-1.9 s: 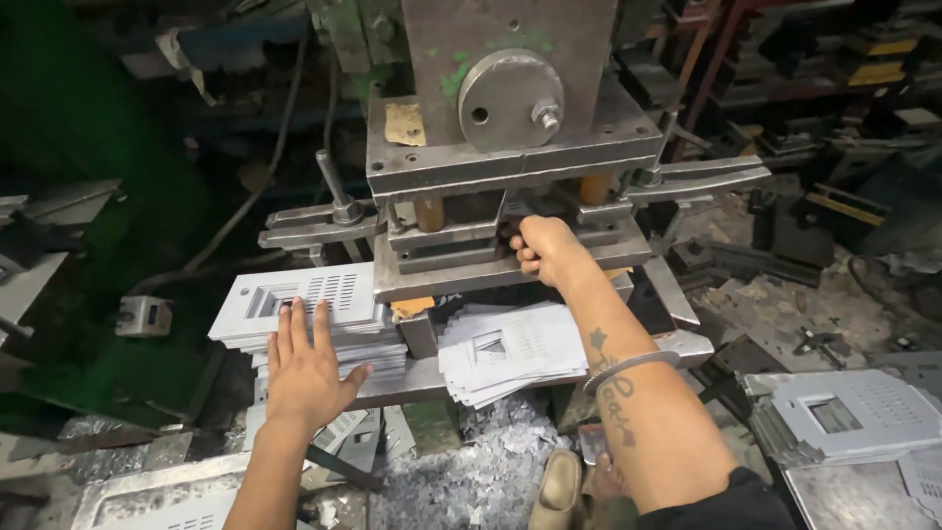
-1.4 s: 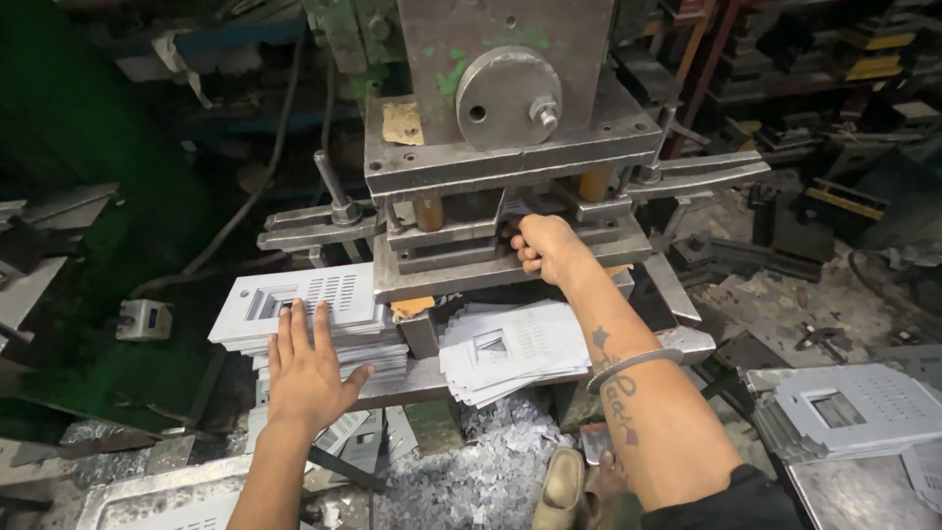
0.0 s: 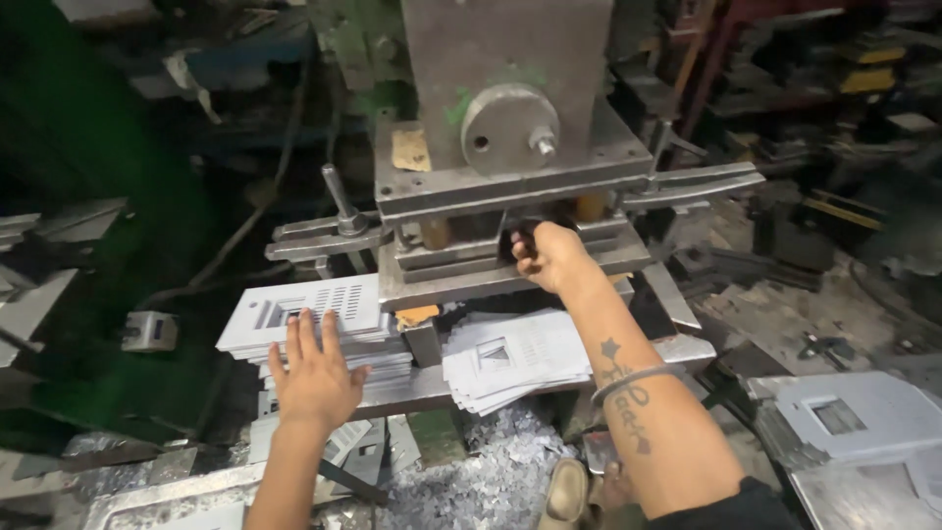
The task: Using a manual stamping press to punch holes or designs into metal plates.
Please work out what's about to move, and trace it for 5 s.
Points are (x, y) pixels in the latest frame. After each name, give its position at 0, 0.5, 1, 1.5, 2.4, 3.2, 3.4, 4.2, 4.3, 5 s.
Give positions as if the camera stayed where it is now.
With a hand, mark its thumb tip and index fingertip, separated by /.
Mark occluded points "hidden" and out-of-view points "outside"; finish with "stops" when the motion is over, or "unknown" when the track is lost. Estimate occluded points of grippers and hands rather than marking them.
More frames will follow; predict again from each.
gray slotted metal plate: (300, 311) (318, 308) (384, 411) (531, 290) (525, 215) (525, 217) (527, 232) (539, 335) (535, 352) (514, 365)
left hand: (367, 371)/(326, 312) (278, 341)/(292, 325) (376, 491)/(365, 442) (375, 361)/(320, 306) (365, 378)/(315, 312) (340, 365)/(317, 311) (338, 363)/(319, 308) (285, 342)/(315, 315) (286, 339)/(310, 328) (298, 353)/(305, 324)
right hand: (528, 231)/(522, 232) (554, 378)/(544, 390) (483, 464)/(465, 458) (557, 295)/(547, 296) (535, 243)/(522, 236) (534, 245)/(523, 241) (538, 247)/(528, 243) (576, 355)/(571, 366) (568, 370)/(561, 384) (583, 458)/(575, 470)

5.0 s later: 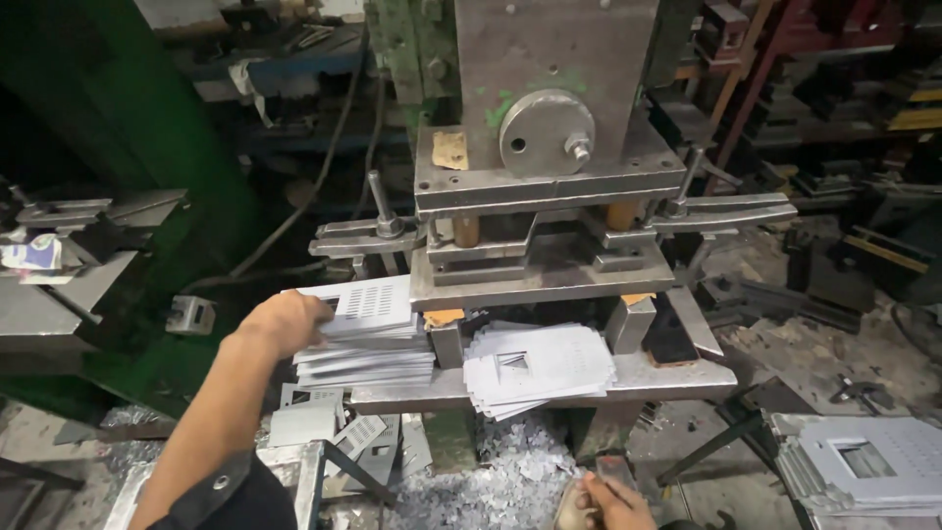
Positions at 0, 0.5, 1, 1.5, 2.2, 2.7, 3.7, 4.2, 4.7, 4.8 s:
gray slotted metal plate: (347, 303) (354, 384) (536, 329) (564, 235) (544, 232) (539, 268) (527, 362) stops
gray slotted metal plate: hidden (337, 308) (337, 308) (338, 305) (337, 306) (339, 304) (357, 370) (523, 378) (571, 243) (571, 243)
left hand: (320, 344)/(328, 317) (337, 438)/(338, 408) (382, 373)/(348, 310) (361, 387)/(319, 306) (359, 381)/(318, 310) (346, 367)/(321, 310) (342, 432)/(328, 401) (411, 384)/(393, 308) (358, 387)/(315, 307) (359, 388)/(314, 308)
right hand: (589, 476)/(581, 489) (523, 486)/(512, 487) (569, 339)/(558, 335) (553, 268)/(540, 273) (552, 258)/(543, 255) (550, 254)/(538, 250) (565, 400)/(552, 413) (539, 396)/(533, 396) (566, 280)/(554, 285) (552, 278)/(541, 282)

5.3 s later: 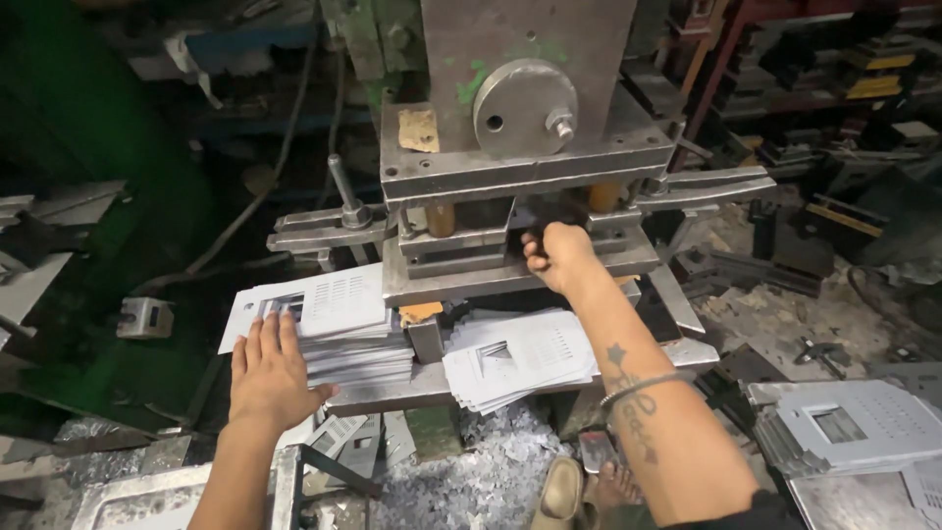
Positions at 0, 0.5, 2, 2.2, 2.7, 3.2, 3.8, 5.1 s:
gray slotted metal plate: (530, 212) (527, 215) (520, 361) stops
gray slotted metal plate: (305, 306) (305, 306) (315, 370) (399, 413) (528, 288) (545, 216) (527, 213) (520, 263)
left hand: (336, 392)/(281, 311) (330, 386)/(283, 314) (337, 398)/(319, 401) (419, 463)/(393, 447) (340, 382)/(298, 311) (332, 377)/(293, 312) (332, 376)/(290, 310) (320, 365)/(294, 309)
right hand: (545, 234)/(532, 229) (533, 243)/(524, 241) (543, 432)/(531, 446) (511, 423)/(489, 436) (558, 289)/(547, 287) (534, 239)/(521, 245) (535, 242)/(528, 236) (553, 278)/(553, 290)

